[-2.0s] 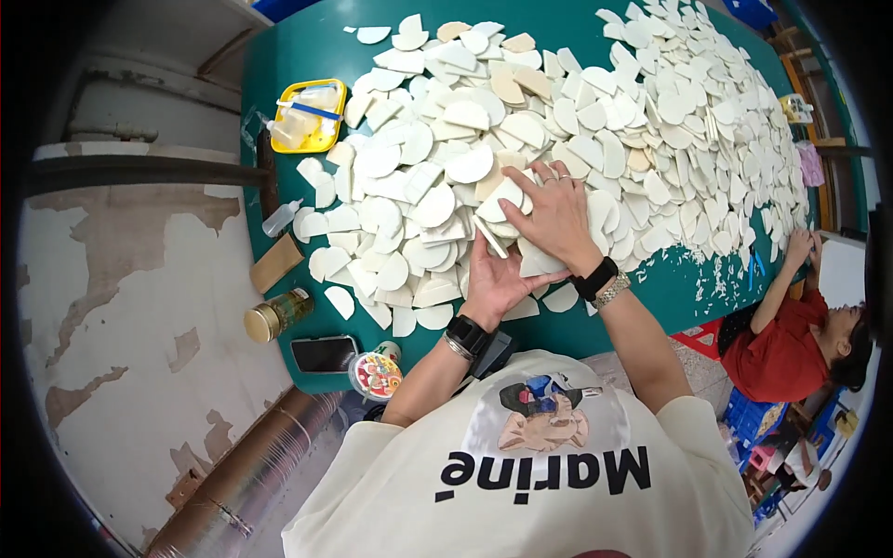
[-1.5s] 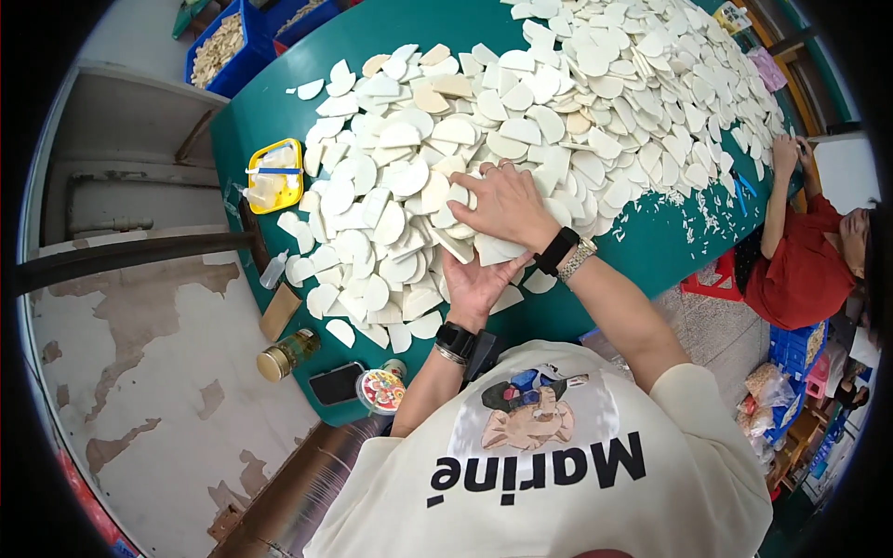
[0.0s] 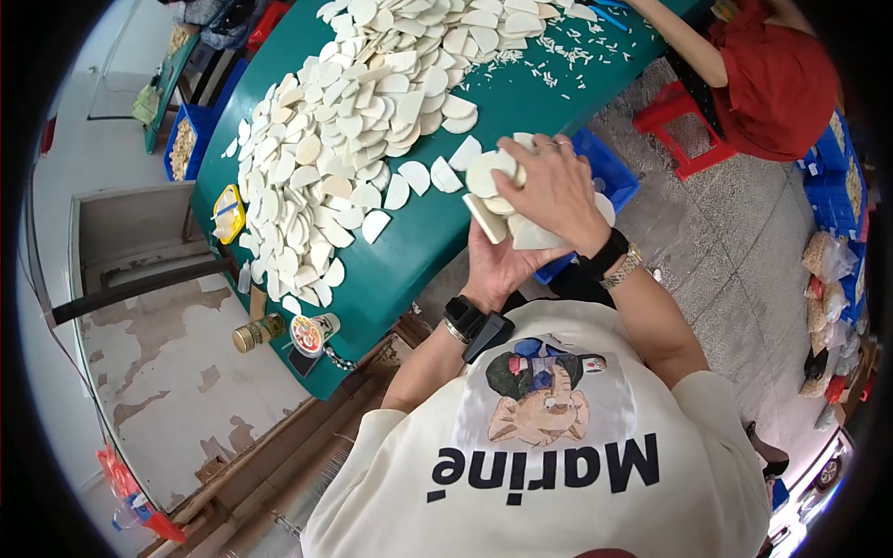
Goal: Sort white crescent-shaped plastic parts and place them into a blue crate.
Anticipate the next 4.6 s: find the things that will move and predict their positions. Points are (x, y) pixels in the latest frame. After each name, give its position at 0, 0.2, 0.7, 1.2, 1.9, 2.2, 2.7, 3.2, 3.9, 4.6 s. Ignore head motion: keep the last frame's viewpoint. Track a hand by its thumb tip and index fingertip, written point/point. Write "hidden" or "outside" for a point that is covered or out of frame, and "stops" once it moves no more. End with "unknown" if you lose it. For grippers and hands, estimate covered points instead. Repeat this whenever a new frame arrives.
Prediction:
handful of white crescent plastic parts: (505, 202) (563, 198) hidden hidden hidden hidden hidden hidden hidden hidden
white crescent plastic part: (414, 176) (414, 176) (386, 192) (397, 197) hidden hidden hidden hidden hidden hidden
pile of white crescent plastic parts: (335, 139) (335, 139) (335, 139) (335, 139) (335, 139) (335, 139) (335, 139) (370, 128) (371, 129) (382, 145)
left hand: (479, 196)/(534, 183) (525, 181)/(569, 174) (459, 184)/(420, 168) (460, 195)/(449, 168) (487, 181)/(484, 163) (405, 184)/(406, 174) (363, 127)/(364, 121) (397, 117)/(398, 93) stops
right hand: (502, 177)/(505, 145) (577, 171)/(582, 148) (520, 129)/(524, 108) (483, 121)/(484, 102) (568, 176)/(565, 147) (490, 179)/(468, 156) (531, 211)/(536, 192) (431, 65)/(425, 39) (391, 48)/(378, 33) (467, 0)/outside

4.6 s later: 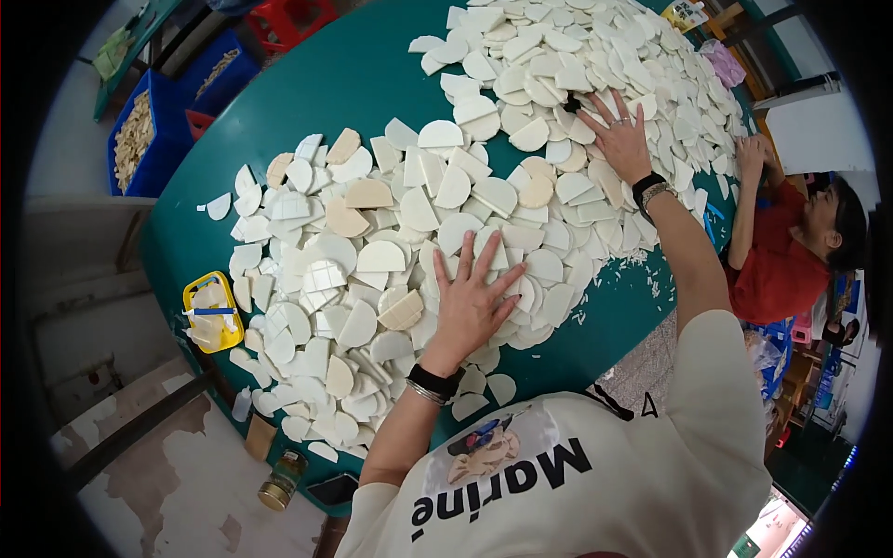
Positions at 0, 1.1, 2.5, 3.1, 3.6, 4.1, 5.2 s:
pile of white crescent plastic parts: (419, 251) (425, 258) (458, 266) (444, 335) (366, 412) (401, 402) (507, 435)
left hand: (517, 299)/(526, 267) (514, 295)/(521, 266) (506, 296)/(515, 268) (489, 346)/(490, 312) (336, 392)/(311, 390) (426, 373)/(394, 367) (564, 391)/(557, 358)
right hand: (598, 136)/(580, 111) (618, 115)/(617, 103) (516, 267)/(522, 226) (518, 290)/(522, 252) (477, 390)/(446, 376) (507, 368)/(476, 355) (564, 335)/(555, 310)

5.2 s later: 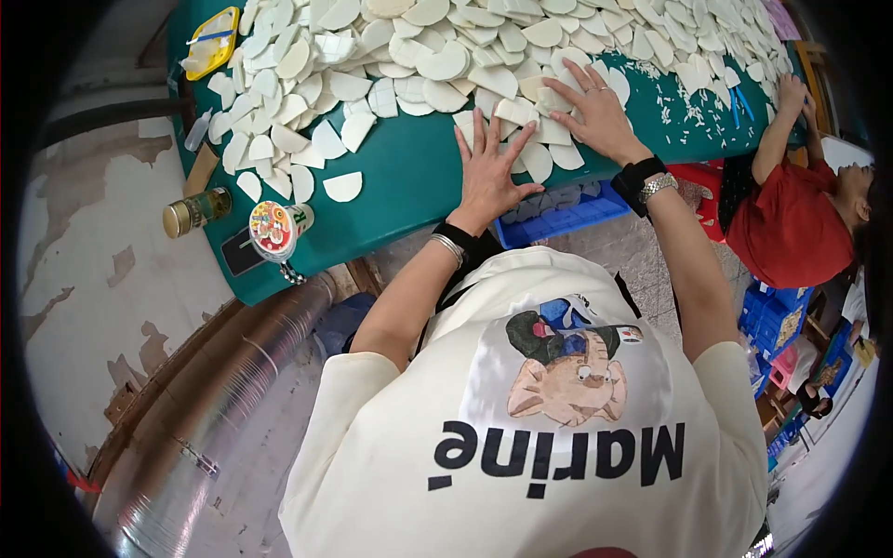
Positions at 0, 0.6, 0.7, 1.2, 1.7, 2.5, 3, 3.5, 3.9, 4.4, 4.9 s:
pile of white crescent plastic parts: (426, 56) (426, 56) (426, 56) (408, 23) (408, 23) (408, 23) (416, 18) (387, 15) (395, 15) (386, 17) (414, 13)
small bunch of white crescent plastic parts: (527, 133) (584, 158) (586, 164) hidden hidden hidden hidden hidden hidden hidden hidden
small stack of white crescent plastic parts: hidden hidden hidden hidden hidden hidden hidden hidden (464, 17) (486, 49) (495, 52)
left hand: (539, 191)/(537, 126) (571, 232)/(598, 188) (563, 233)/(590, 192) (471, 95)/(441, 44) (540, 194)/(579, 158) (378, 169)/(341, 152) (495, 155)/(494, 112) (457, 48)/outside (475, 31)/outside (454, 102)/(446, 57) (509, 59)/(504, 30)
right hand: (551, 114)/(546, 82) (599, 176)/(592, 148) (604, 181)/(597, 159) (584, 88)/(609, 54) (592, 148)/(609, 120) (571, 100)/(570, 64) outside outside outside (528, 52)/(523, 20) (494, 18)/(498, 22)

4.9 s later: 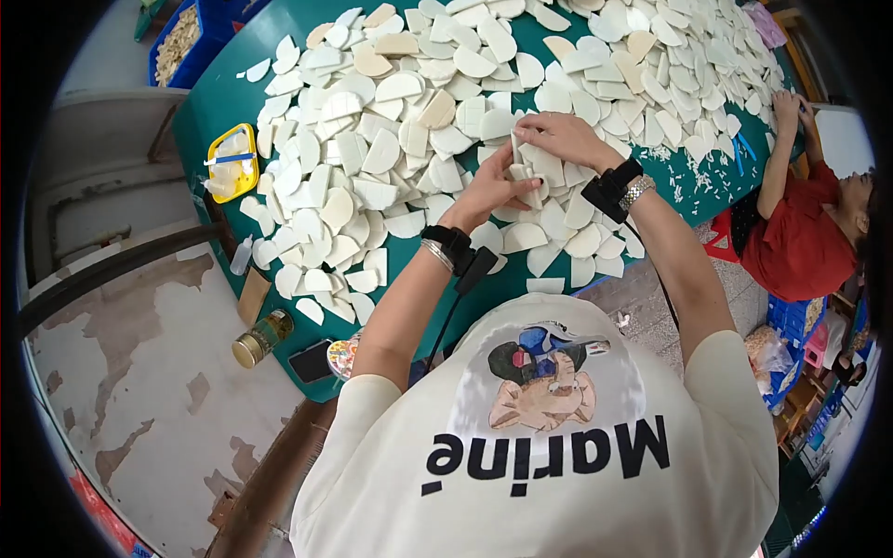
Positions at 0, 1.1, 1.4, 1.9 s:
small stack of white crescent plastic parts: (525, 170) (617, 265) (613, 288) hidden
left hand: (541, 184)/(528, 141) (615, 286)/(627, 247) (605, 307)/(626, 268) (496, 282)/(509, 217)
right hand: (519, 135)/(520, 129) (618, 254)/(622, 238) (625, 265)/(629, 254) (633, 204)/(649, 178)

